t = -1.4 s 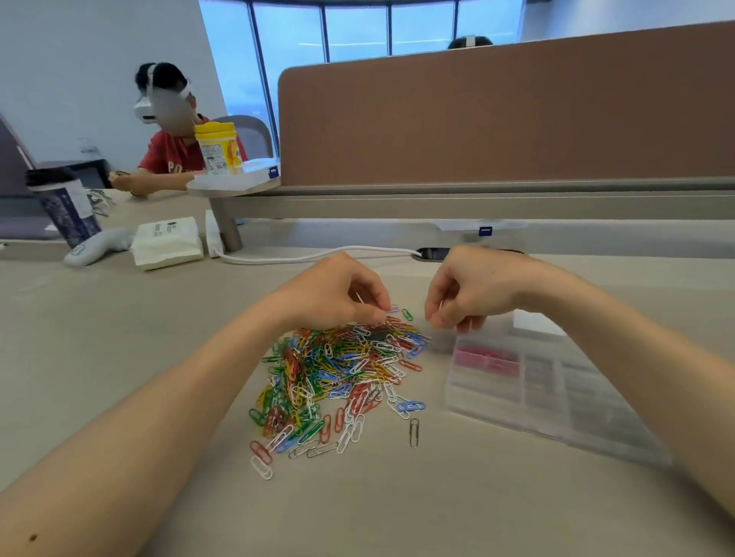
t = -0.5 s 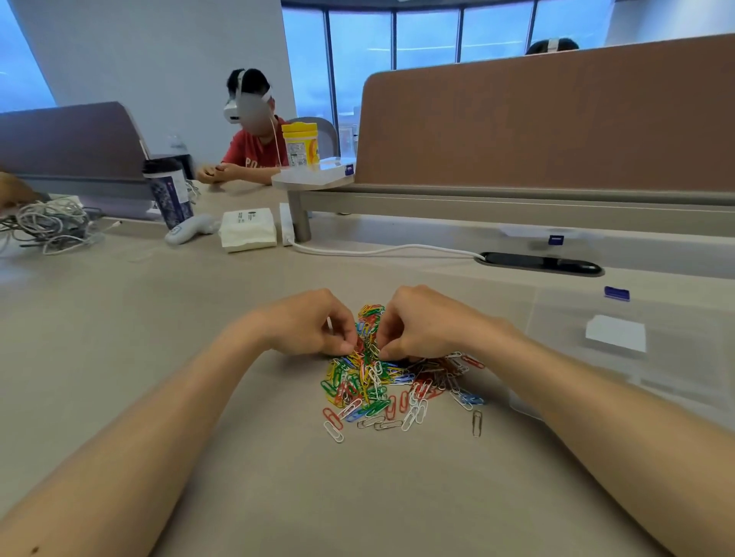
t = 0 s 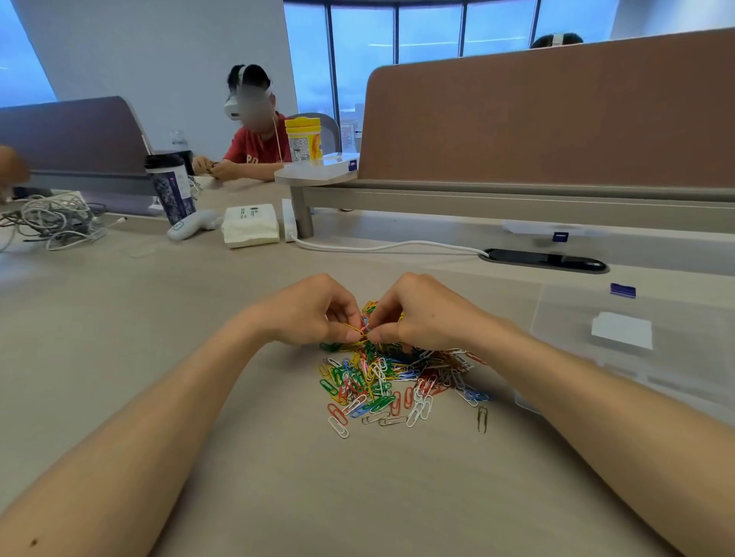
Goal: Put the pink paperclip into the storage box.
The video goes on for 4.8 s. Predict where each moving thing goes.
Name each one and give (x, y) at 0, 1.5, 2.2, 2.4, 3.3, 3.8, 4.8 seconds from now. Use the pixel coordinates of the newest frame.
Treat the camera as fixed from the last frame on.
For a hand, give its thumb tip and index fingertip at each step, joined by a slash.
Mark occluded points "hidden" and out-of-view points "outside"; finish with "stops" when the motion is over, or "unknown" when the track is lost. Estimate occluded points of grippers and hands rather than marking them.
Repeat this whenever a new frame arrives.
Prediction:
pink paperclip: (364, 331) (377, 324) (377, 311) (377, 300) hidden hidden hidden
pink paperclip: hidden hidden hidden hidden hidden (358, 337) (377, 337)
left hand: (359, 338)/(359, 334) (378, 329)/(378, 330) (379, 321)/(379, 322) (375, 306)/(373, 321) (358, 352)/(357, 349) (353, 336)/(361, 336) (366, 333)/(373, 326)
right hand: (367, 333)/(367, 332) (382, 319)/(386, 323) (384, 304)/(388, 309) (378, 296)/(380, 299) (384, 355)/(387, 356) (379, 360)/(389, 359) (382, 341)/(393, 344)

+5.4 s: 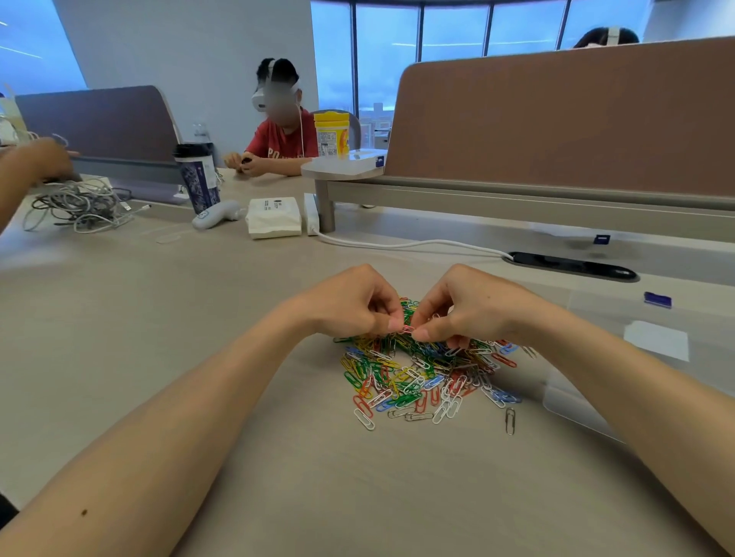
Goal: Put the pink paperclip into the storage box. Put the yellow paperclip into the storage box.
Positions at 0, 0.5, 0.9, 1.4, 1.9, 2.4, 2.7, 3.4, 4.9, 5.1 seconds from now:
pink paperclip: (407, 330) (564, 300) (593, 359) hidden hidden hidden hidden hidden hidden hidden
yellow paperclip: hidden hidden hidden hidden hidden hidden (471, 308) (481, 299) (480, 294) (469, 299)
left hand: (400, 325)/(400, 330) (504, 312)/(499, 315) (587, 347)/(575, 339) (493, 300)/(493, 297) (430, 315)/(427, 302) (452, 301)/(449, 291) (462, 299)/(463, 297) (471, 297)/(474, 299) (473, 293)/(475, 296) (463, 294)/(462, 297)
right hand: (410, 334)/(410, 330) (566, 306)/(554, 311) (602, 357)/(592, 349) (564, 328)/(565, 330) (488, 310)/(486, 297) (474, 311)/(479, 312) (479, 309)/(482, 311) (490, 301)/(492, 304) (558, 322)/(560, 321) (522, 307)/(524, 308)

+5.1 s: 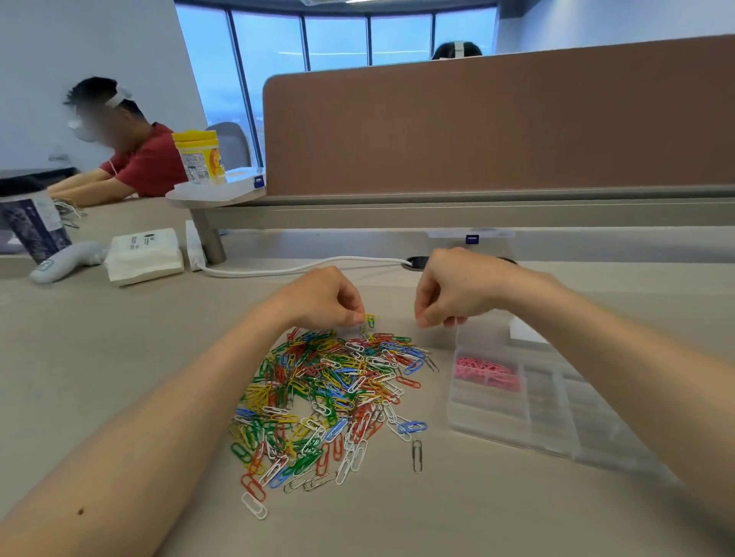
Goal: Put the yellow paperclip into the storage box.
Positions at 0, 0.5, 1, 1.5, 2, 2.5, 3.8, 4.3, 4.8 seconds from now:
yellow paperclip: hidden hidden hidden (364, 330) (368, 315) (396, 316) (467, 360) hidden hidden
left hand: (363, 316)/(362, 319) (360, 334)/(367, 324) (363, 329)/(364, 328) (341, 323)/(358, 318) (345, 313)/(352, 311) (354, 336)/(353, 336) (360, 346)/(364, 339) (343, 366)/(345, 357) (337, 352)/(342, 349)
right hand: (419, 322)/(420, 323) (392, 335)/(390, 331) (392, 331)/(388, 330) (366, 335)/(367, 329) (375, 319)/(378, 320) (403, 317)/(405, 324) (467, 359)/(474, 360) (360, 365)/(353, 355) (372, 343)/(370, 349)

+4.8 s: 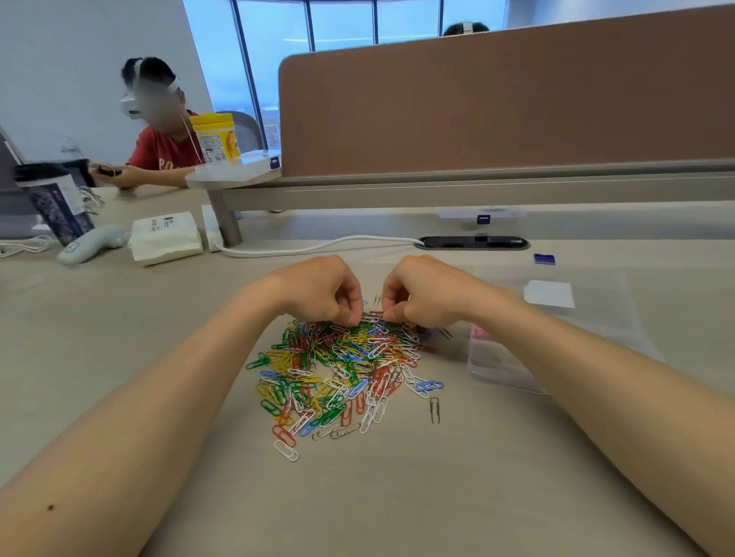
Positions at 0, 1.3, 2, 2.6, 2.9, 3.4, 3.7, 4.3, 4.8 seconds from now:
yellow paperclip: hidden hidden hidden hidden hidden (358, 315) (383, 308) (490, 340) (489, 344)
left hand: (356, 321)/(360, 319) (364, 338)/(365, 334) (355, 312)/(359, 313) (361, 337)/(361, 327) (359, 331)/(358, 327) (352, 311)/(353, 314) (368, 302)/(375, 303) (484, 327)/(493, 315) (353, 326)/(355, 319)
right hand: (389, 312)/(388, 318) (387, 336)/(384, 334) (388, 328)/(388, 329) (390, 329)/(388, 330) (390, 330)/(389, 331) (388, 326)/(389, 327) (424, 309)/(419, 309) (512, 328)/(503, 324) (414, 318)/(416, 318)

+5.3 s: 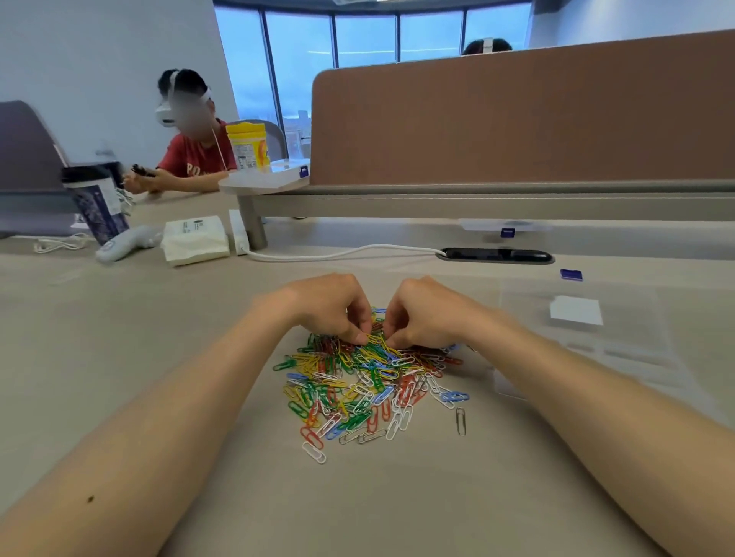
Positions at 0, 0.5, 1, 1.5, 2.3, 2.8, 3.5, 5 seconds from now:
yellow paperclip: hidden (380, 340) (385, 315) (400, 301) (403, 299) (524, 335) (523, 360) hidden
yellow paperclip: hidden hidden hidden hidden (370, 293) (486, 313) (514, 356) hidden
left hand: (366, 340)/(367, 337) (369, 326)/(368, 330) (380, 313)/(379, 314) (380, 316)/(368, 315) (355, 299)/(369, 292) (478, 324)/(478, 313) (492, 310)/(500, 302) (367, 297)/(374, 297)
right hand: (386, 343)/(385, 339) (379, 345)/(388, 345) (390, 319)/(384, 310) (406, 308)/(404, 312) (408, 306)/(406, 307) (531, 346)/(531, 348) (537, 324)/(529, 321) (415, 324)/(414, 322)

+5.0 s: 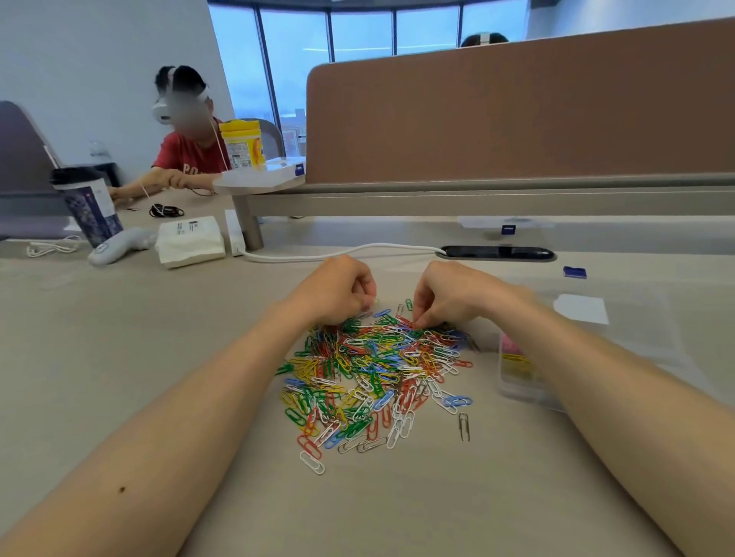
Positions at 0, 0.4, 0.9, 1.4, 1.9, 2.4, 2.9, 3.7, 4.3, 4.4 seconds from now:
left hand: (365, 299)/(372, 299) (387, 317)/(390, 318) (382, 305)/(379, 309) (377, 315)/(366, 314) (366, 329)/(370, 321) (361, 313)/(361, 316) (363, 326)/(364, 326) (364, 326)/(367, 322) (365, 328)/(365, 329) (364, 331)/(365, 332)
right hand: (415, 325)/(414, 324) (425, 311)/(426, 311) (418, 324)/(421, 325) (410, 319)/(417, 316) (414, 318)/(419, 320) (409, 321)/(413, 317) (411, 324)/(414, 324) (411, 314)/(409, 316) (403, 314)/(403, 318) (404, 315)/(404, 318)

